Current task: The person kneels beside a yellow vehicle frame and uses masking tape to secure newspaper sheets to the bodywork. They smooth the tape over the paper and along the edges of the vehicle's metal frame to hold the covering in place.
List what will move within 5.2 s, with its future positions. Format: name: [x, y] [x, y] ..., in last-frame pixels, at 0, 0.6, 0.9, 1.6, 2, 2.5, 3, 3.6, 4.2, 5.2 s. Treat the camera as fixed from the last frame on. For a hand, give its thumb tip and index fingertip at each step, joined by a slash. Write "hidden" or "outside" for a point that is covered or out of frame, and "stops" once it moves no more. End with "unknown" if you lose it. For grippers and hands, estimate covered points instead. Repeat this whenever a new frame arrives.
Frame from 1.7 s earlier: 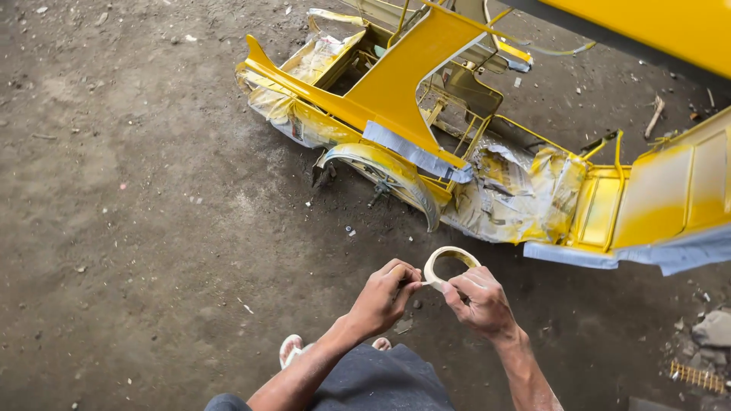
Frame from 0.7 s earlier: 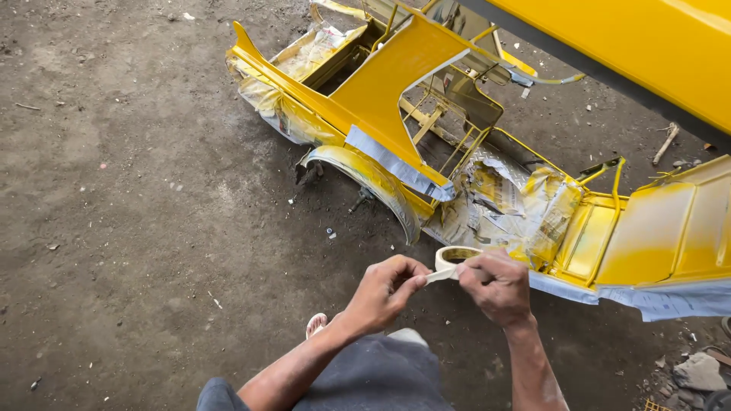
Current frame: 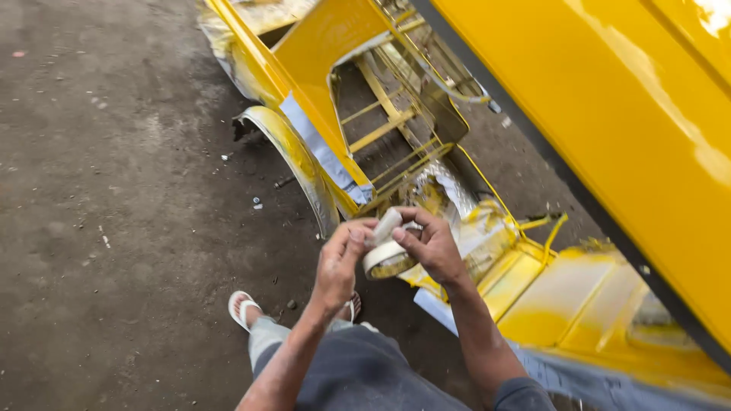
roll of masking tape: [391, 259] [370, 245] [350, 243] [348, 231] [349, 230] [349, 230] [350, 230] [350, 229] [297, 248] outside
left hand: [357, 232]/[374, 235] [358, 224]/[360, 237] [345, 218]/[347, 226] [340, 207]/[344, 218] [342, 208]/[346, 217] [343, 211]/[343, 215] [344, 212]/[344, 217] [345, 210]/[344, 218] [287, 227]/[294, 232] outside
right hand: [396, 233]/[391, 213] [370, 227]/[370, 225] [382, 185]/[381, 187] [356, 196]/[354, 198] [352, 200]/[352, 198] [354, 205]/[355, 203] [353, 207]/[356, 209] [352, 205]/[352, 207] [355, 198]/[357, 199] outside

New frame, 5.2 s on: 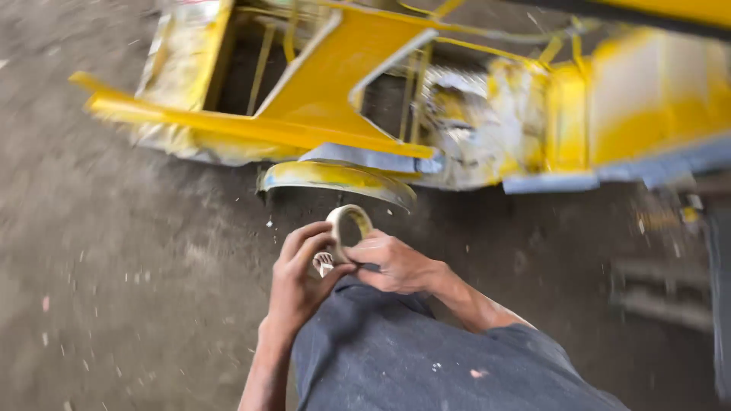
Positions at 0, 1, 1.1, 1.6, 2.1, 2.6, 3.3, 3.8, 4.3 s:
roll of masking tape: [349, 232] [235, 287] [236, 290] [255, 279] [352, 252] [333, 158] [333, 136] [341, 128] [343, 128]
left hand: [352, 268]/[330, 239] [196, 281]/[210, 273] [204, 280]/[215, 274] [222, 273]/[224, 263] [259, 205]/[267, 202] [284, 116]/[285, 123] [311, 110]/[318, 96] [319, 104]/[318, 102] [321, 102]/[320, 97]
right hand: [358, 277]/[341, 264] [210, 314]/[216, 295] [204, 316]/[213, 294] [237, 298]/[241, 281] [378, 266]/[370, 265] [311, 132]/[350, 142] [320, 115]/[324, 124] [319, 111]/[334, 109] [328, 103]/[331, 117]

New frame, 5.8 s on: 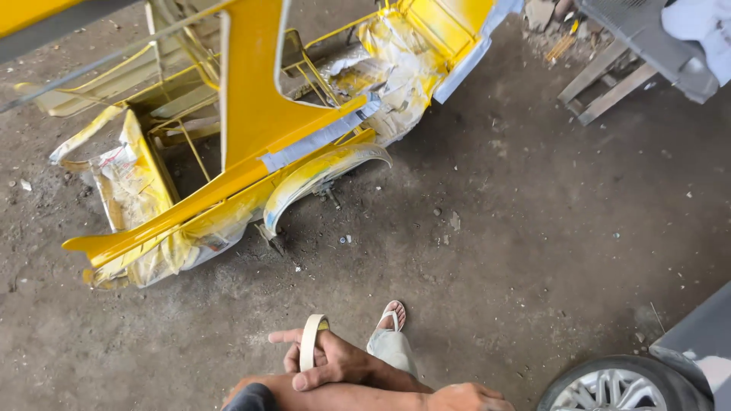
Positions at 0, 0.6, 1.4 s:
roll of masking tape: [313, 342] outside outside
right hand: [301, 387]/[274, 341] outside outside

